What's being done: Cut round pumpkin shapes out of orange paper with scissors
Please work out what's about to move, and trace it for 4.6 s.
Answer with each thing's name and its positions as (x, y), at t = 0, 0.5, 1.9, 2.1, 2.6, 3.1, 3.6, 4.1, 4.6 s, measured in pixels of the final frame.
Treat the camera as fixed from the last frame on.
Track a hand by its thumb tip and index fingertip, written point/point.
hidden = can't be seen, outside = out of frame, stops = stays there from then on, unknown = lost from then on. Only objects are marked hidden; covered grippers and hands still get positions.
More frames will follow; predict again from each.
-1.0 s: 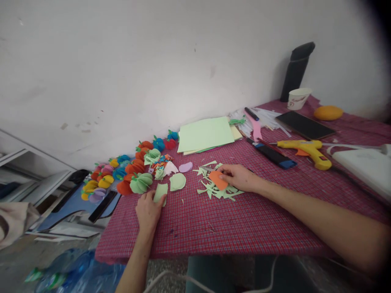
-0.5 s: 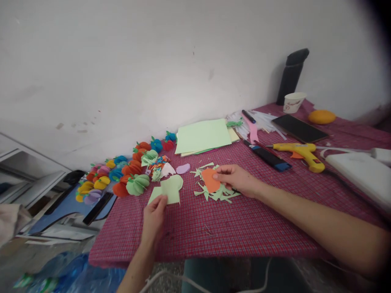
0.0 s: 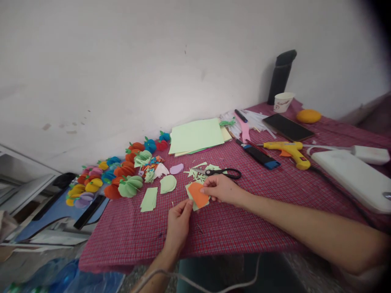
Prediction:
orange paper template: (199, 195) (198, 198) (205, 208) stops
green paper rectangle: (194, 196) (194, 195) (207, 206) stops
black-handled scissors: (220, 173) (220, 173) (215, 175) (216, 172) (205, 164) (204, 168) (202, 167) (200, 181) (200, 182)
rounded green paper cutout: (168, 184) (168, 184) (169, 181) (160, 172) (192, 178) (196, 182) (193, 183) (179, 182) (179, 182)
left hand: (193, 201)/(198, 211) (196, 202)/(202, 210) (167, 180)/(165, 182) (162, 177)/(162, 178) (198, 183)/(197, 175) (200, 178)/(199, 176) (196, 175)/(195, 175) (179, 171)/(179, 172) (181, 172)/(180, 175)
right hand: (201, 190)/(205, 192) (201, 193)/(203, 192) (227, 180)/(219, 171) (224, 178)/(217, 166) (205, 183)/(203, 168) (204, 187)/(201, 173) (203, 186)/(201, 174) (206, 191)/(199, 189) (204, 194)/(197, 186)

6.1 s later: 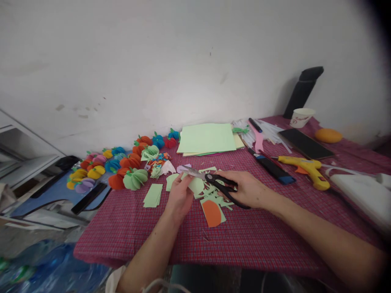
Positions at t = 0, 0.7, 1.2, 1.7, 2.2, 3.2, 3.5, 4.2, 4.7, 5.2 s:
black-handled scissors: (215, 181) (218, 179) (225, 167) (221, 181) (219, 181) (219, 181) (224, 173) (225, 167) (223, 173) (225, 182)
rounded green paper cutout: (195, 185) (197, 186) (198, 184) (199, 186) (200, 190) (199, 188) (197, 185) (178, 175) (174, 182) (175, 182)
left hand: (194, 173)/(193, 172) (196, 174)/(195, 173) (199, 177)/(197, 175) (199, 177)/(198, 175) (201, 179)/(199, 176) (200, 178)/(199, 175) (198, 176)/(197, 175) (176, 171)/(179, 168) (171, 177)/(173, 171) (177, 179)/(175, 172)
right hand: (222, 191)/(210, 175) (226, 188)/(214, 176) (226, 178)/(223, 174) (229, 197)/(217, 177) (229, 195)/(216, 179) (226, 195)/(216, 184) (225, 186)/(218, 177) (228, 178)/(226, 172) (230, 180)/(227, 175) (233, 188)/(227, 176)

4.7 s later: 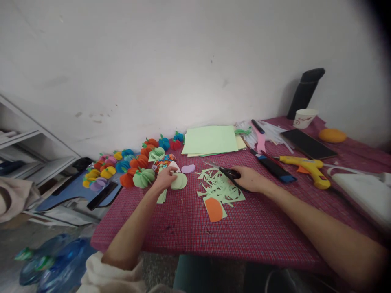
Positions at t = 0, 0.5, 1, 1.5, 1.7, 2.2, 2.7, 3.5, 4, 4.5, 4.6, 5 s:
orange paper template: (214, 209) (214, 209) (214, 209) (214, 210) (214, 211) (213, 189) (217, 178) (218, 178) (218, 178) (221, 178) (221, 177) (219, 175)
green paper rectangle: (216, 208) (216, 208) (216, 208) (215, 206) (215, 206) (213, 184) (217, 174) (218, 174) (218, 175) stops
black-handled scissors: (225, 172) (227, 181) (235, 194) stops
left hand: (176, 176)/(178, 170) (182, 177)/(180, 171) (210, 208)/(206, 196) (209, 209)/(206, 195) (209, 209)/(206, 194) (207, 185)/(209, 178) (213, 171)/(219, 173) (215, 175)/(218, 185) (212, 174)/(218, 180) (219, 181)/(219, 171) (220, 183)/(219, 172) (214, 176)/(216, 180)
right hand: (231, 179)/(228, 174) (234, 186)/(229, 175) (223, 185)/(218, 180) (215, 199)/(208, 184) (215, 200)/(209, 188) (217, 182)/(216, 172) (226, 172)/(223, 167) (223, 174)/(225, 177) (223, 172)/(225, 175) (223, 173)/(222, 174) (223, 174)/(222, 175) (224, 171)/(225, 173)

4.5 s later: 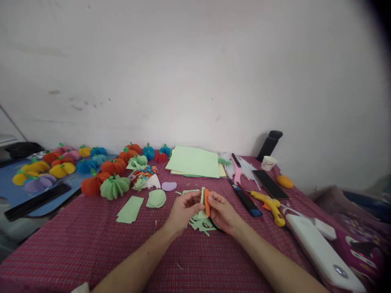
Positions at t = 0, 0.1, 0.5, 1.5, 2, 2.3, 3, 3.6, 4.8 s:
left hand: (205, 206)/(205, 195) (206, 208)/(205, 196) (200, 199)/(200, 204) (201, 201)/(203, 208) (201, 201)/(201, 209) (200, 201)/(202, 209) (197, 198)/(200, 208) stops

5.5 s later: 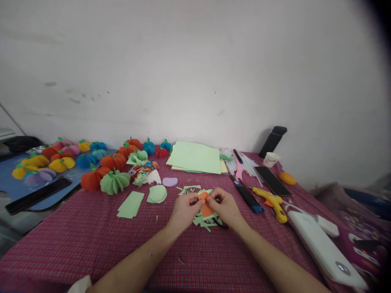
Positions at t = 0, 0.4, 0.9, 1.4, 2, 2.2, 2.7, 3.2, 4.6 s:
orange paper template: (206, 204) (205, 203) (206, 204) (205, 202) (201, 197) (198, 199) stops
green paper rectangle: (207, 203) (207, 203) (208, 203) (206, 200) (202, 194) (199, 196) stops
left hand: (205, 201)/(207, 202) (204, 200)/(206, 200) (204, 200)/(206, 200) (202, 197)/(197, 208) (198, 191)/(202, 195) (200, 193)/(204, 197) (198, 190)/(201, 193) (198, 190)/(203, 193) (204, 200)/(203, 197)
right hand: (208, 198)/(211, 201) (207, 197)/(211, 196) (208, 198)/(210, 188) (209, 195)/(208, 191) (205, 200)/(206, 208) (204, 202)/(205, 209) (211, 193)/(209, 191) (209, 196)/(209, 201) (206, 200)/(206, 202)

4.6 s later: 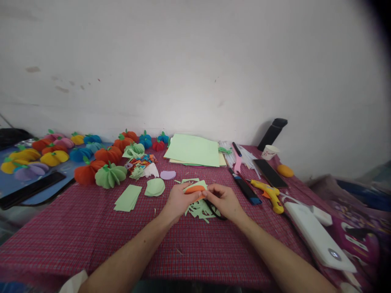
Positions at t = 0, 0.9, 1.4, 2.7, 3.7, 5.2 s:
orange paper template: (195, 190) (189, 184) (179, 177) (196, 190) (195, 194) (180, 178)
green paper rectangle: (196, 188) (188, 181) (178, 174) (194, 187) (196, 190) (179, 176)
black-handled scissors: (212, 207) (212, 207) (206, 202) (212, 207) (212, 207) (210, 199)
left hand: (203, 193)/(202, 190) (193, 182)/(193, 182) (182, 175)/(182, 173) (201, 189)/(201, 185) (201, 189)/(201, 186) (181, 174)/(180, 172)
right hand: (205, 193)/(204, 195) (211, 191)/(209, 186) (215, 206)/(212, 196) (210, 190)/(202, 183) (206, 193)/(205, 180) (221, 206)/(211, 189)

